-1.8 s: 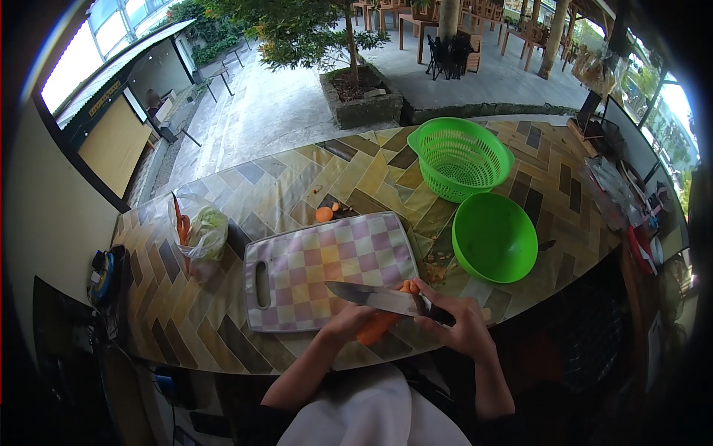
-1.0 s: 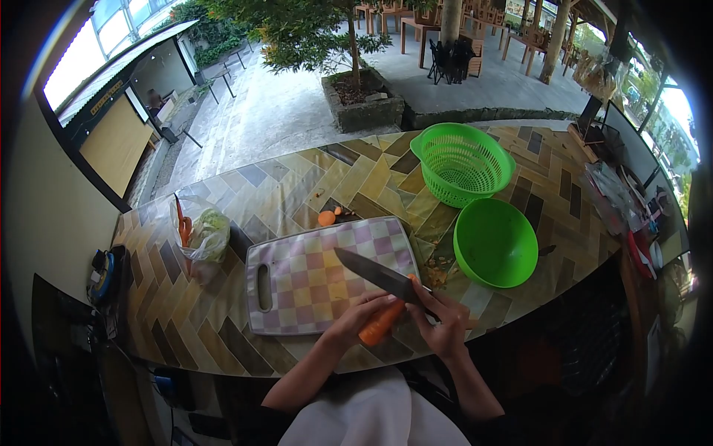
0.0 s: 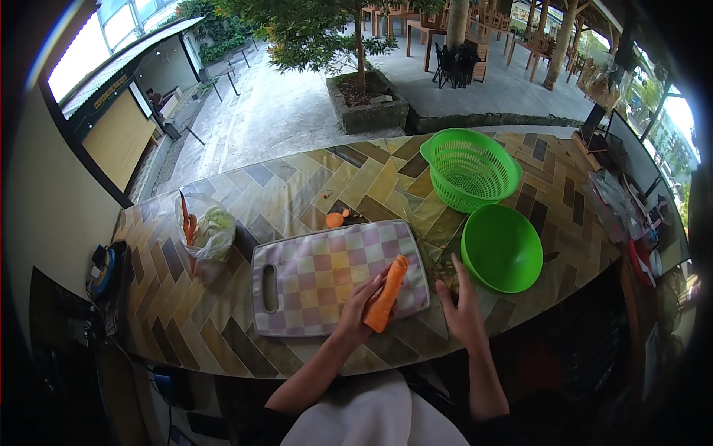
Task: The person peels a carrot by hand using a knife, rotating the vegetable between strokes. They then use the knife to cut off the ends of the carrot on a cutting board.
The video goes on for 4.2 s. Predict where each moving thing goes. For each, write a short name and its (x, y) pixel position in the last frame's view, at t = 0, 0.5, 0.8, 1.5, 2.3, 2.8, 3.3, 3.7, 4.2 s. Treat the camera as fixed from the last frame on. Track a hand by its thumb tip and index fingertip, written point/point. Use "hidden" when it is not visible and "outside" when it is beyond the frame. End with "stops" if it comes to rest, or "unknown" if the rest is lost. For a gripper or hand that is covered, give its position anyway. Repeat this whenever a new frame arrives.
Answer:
large kitchen knife: (451, 250) (375, 319) (378, 312) (381, 309) (371, 318) (369, 312) stops
left hand: (381, 280)/(392, 266) (381, 292)/(392, 270) (384, 280)/(398, 274) (386, 282)/(401, 277) (382, 281)/(399, 276) (378, 279)/(396, 274) (377, 279)/(396, 276) (377, 280)/(394, 275) (377, 279)/(387, 265)
right hand: (439, 284)/(457, 255) (395, 336)/(393, 301) (400, 333)/(395, 307) (402, 330)/(398, 306) (398, 336)/(390, 311) (390, 331)/(389, 296) (388, 326)/(390, 294) (392, 326)/(392, 289) (389, 326)/(388, 288)

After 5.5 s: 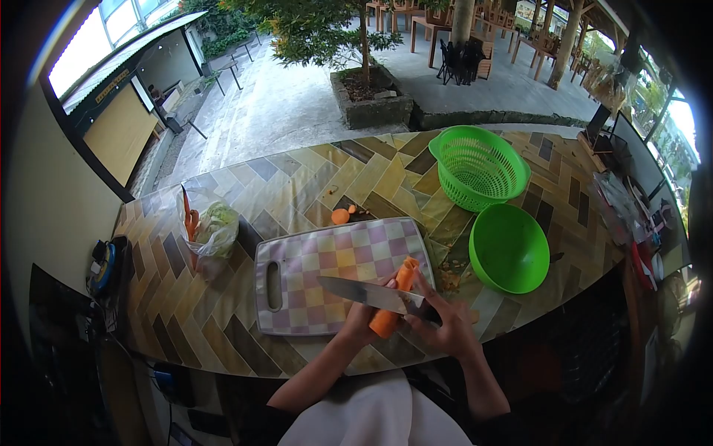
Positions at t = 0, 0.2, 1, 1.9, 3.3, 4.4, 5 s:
large kitchen knife: (390, 299) (387, 302) (389, 292) (445, 257) (378, 329) (370, 332) (363, 320)
orange carrot: (396, 298) (397, 299) (397, 302) (393, 295) (388, 281) stops
left hand: (389, 287)/(400, 276) (388, 284)/(404, 276) (394, 305)/(403, 284) (386, 277)/(407, 276) (379, 274)/(391, 255) (389, 282)/(400, 257) (384, 281)/(390, 256)
right hand: (409, 320)/(417, 270) (409, 323)/(416, 272) (408, 314)/(418, 266) (450, 277)/(454, 257) (398, 341)/(393, 308) (396, 346)/(388, 312) (383, 338)/(388, 308)

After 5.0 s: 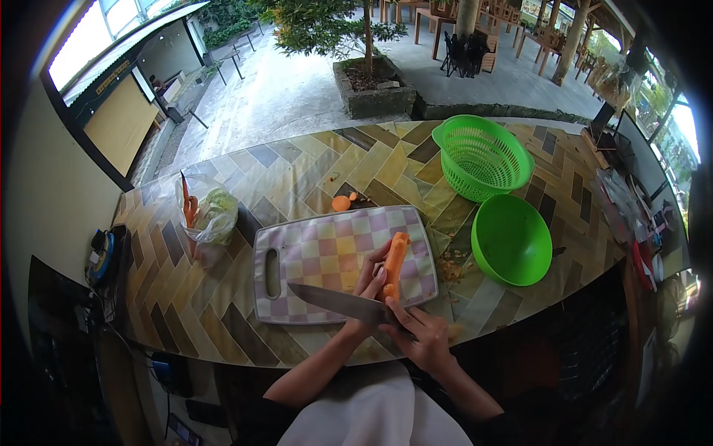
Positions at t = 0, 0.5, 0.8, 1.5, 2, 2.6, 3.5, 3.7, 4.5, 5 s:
large kitchen knife: (363, 309) (365, 296) (400, 260) (451, 249) (378, 313) (377, 324) (384, 282) (455, 244) (372, 322) (370, 323)
orange carrot: (392, 269) (389, 267) (385, 269) (392, 278) (397, 276) (411, 287) (405, 287) (398, 280) stops
left hand: (384, 269)/(392, 244) (381, 269)/(383, 243) (375, 265)/(382, 243) (380, 272)/(397, 248) (386, 271)/(403, 250) (410, 312)/(416, 275) (400, 281)/(413, 260) (384, 268)/(406, 258) (381, 267)/(402, 254) (386, 270)/(407, 257)
right hand: (382, 328)/(388, 297) (381, 323)/(391, 294) (419, 287)/(409, 286) (451, 272)/(467, 252) (398, 328)/(400, 290) (402, 338)/(396, 294) (402, 308)/(404, 282) (456, 273)/(453, 262) (397, 340)/(386, 314) (393, 338)/(382, 311)

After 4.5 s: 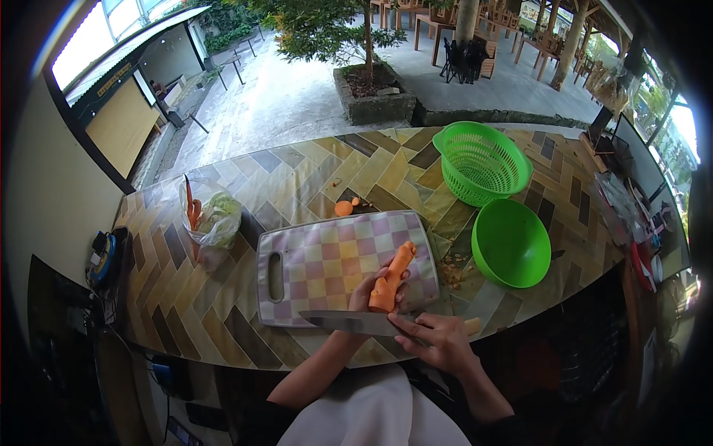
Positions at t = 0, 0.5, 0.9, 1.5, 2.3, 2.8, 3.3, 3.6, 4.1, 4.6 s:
orange carrot: (393, 277) (397, 278) (399, 279) (400, 281) (402, 284) stops
left hand: (384, 270)/(404, 258) (389, 273)/(409, 261) (390, 273)/(412, 264) (393, 274)/(412, 261) (392, 275)/(415, 264) stops
right hand: (400, 341)/(389, 315) (396, 340)/(385, 312) (394, 338)/(387, 305) (396, 339)/(388, 308) (398, 343)/(391, 305) (396, 342)/(389, 302) (397, 345)/(389, 307) (395, 345)/(387, 308) (394, 342)/(392, 300) (392, 342)/(394, 298)

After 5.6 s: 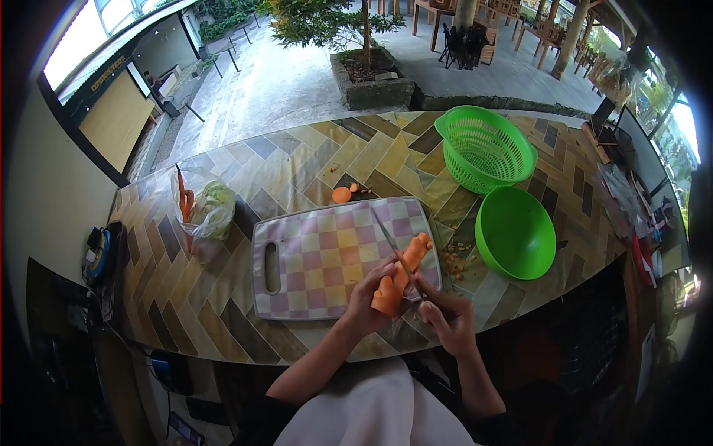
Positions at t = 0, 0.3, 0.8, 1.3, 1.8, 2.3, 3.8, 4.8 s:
large kitchen knife: (403, 263) (368, 321) (365, 314) (374, 284) (442, 248) (427, 254) (370, 318) (370, 320)
left hand: (384, 268)/(409, 255) (388, 263)/(413, 253) (385, 269)/(412, 253) (384, 258)/(404, 247) (382, 259)/(404, 245) (383, 259)/(398, 243) (391, 268)/(409, 250) (390, 270)/(410, 251)
right hand: (412, 315)/(416, 282) (397, 341)/(397, 293) (391, 335)/(389, 294) (393, 319)/(400, 287) (455, 276)/(458, 265) (440, 286)/(442, 261) (397, 336)/(389, 300) (401, 340)/(394, 297)

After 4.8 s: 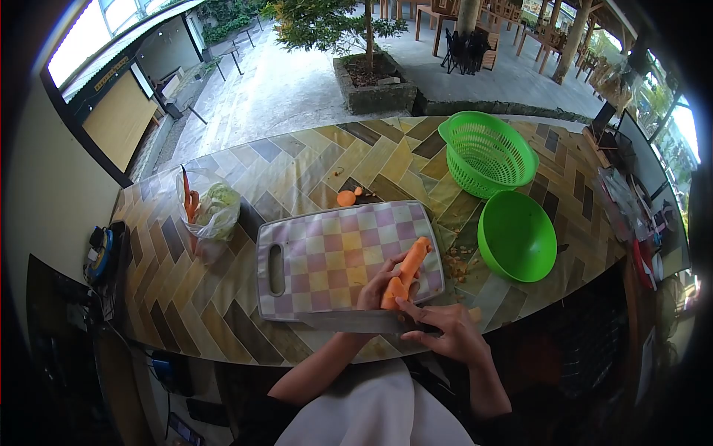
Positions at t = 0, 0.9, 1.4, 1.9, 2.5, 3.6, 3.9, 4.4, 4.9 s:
large kitchen knife: (374, 321) (462, 248) (461, 247) (383, 319) (496, 246) (384, 335) (380, 335) (375, 327) (373, 317)
orange carrot: (405, 274) (403, 274) (404, 269) (404, 268) (446, 248) (414, 272) (413, 274) (408, 271) (409, 270)
left hand: (394, 272)/(414, 254) (391, 262)/(412, 252) (385, 263)/(410, 249) (390, 257)/(413, 260) (437, 238)/(455, 235) (403, 266)/(417, 242) stops
right hand: (405, 341)/(399, 299) (470, 278)/(469, 263) (465, 279)/(464, 260) (408, 336)/(403, 303) (465, 272)/(462, 264) (417, 350)/(413, 311) (412, 350)/(403, 315) (405, 346)/(397, 311) (405, 340)/(401, 301)

